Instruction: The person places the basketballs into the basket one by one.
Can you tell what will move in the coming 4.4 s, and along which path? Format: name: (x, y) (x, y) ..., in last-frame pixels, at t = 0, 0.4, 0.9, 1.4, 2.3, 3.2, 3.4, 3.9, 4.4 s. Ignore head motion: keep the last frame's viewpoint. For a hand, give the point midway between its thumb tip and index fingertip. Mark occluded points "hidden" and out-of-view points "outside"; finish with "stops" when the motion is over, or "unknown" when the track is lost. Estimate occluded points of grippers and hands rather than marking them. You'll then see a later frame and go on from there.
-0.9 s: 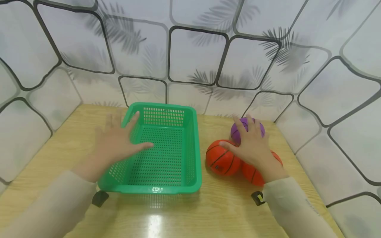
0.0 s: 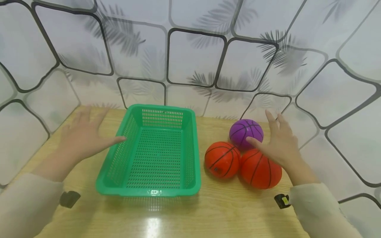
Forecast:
orange basketball: (261, 169) (261, 169) (261, 169) (261, 169) (260, 168) (267, 165) (271, 158) (264, 139) (241, 127)
left hand: (117, 120) (108, 125) (109, 137) (113, 146) (117, 147) stops
right hand: (258, 123) (272, 130) (281, 142) (275, 153) (266, 161) (275, 159) (278, 153) (272, 136) (248, 123)

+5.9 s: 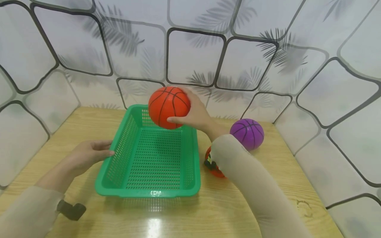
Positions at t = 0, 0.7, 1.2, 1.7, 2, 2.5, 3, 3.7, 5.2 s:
orange basketball: (169, 108) (151, 111) (147, 121) (147, 127) stops
right hand: (172, 102) (154, 105) (150, 115) (148, 121) (147, 121) (151, 113) (159, 103) (191, 98) (248, 120)

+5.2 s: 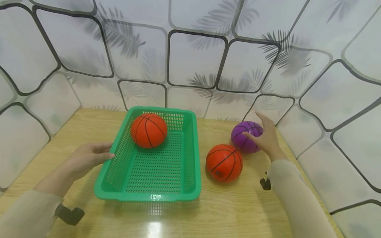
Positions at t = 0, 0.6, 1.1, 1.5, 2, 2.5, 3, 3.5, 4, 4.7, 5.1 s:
purple basketball: (248, 137) (248, 137) (250, 137) (252, 136) (254, 123) (248, 110) (225, 105) (194, 115) (161, 136) (141, 161) (138, 168)
right hand: (250, 122) (251, 134) (253, 135) (255, 133) (258, 121) (253, 109) (231, 104) (202, 113) (168, 133) (144, 156) (141, 164)

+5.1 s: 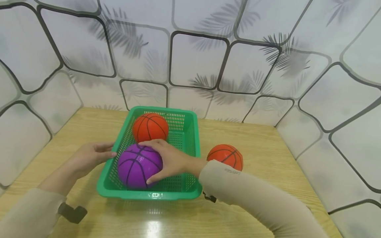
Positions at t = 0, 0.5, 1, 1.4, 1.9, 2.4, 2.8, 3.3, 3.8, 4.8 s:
right hand: (143, 163) (142, 166) (142, 163) (150, 144) (175, 121) (204, 117) (217, 124) (226, 142) (230, 157) (235, 158)

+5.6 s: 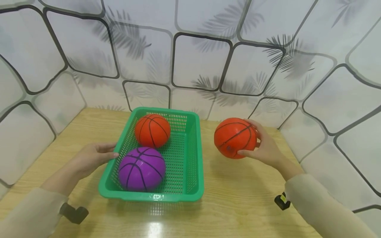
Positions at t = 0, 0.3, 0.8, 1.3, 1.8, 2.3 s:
orange basketball: (236, 138) (225, 133) (203, 130) (184, 138) (177, 141) (176, 143)
right hand: (241, 135) (230, 130) (207, 127) (186, 134) (178, 139) (178, 141)

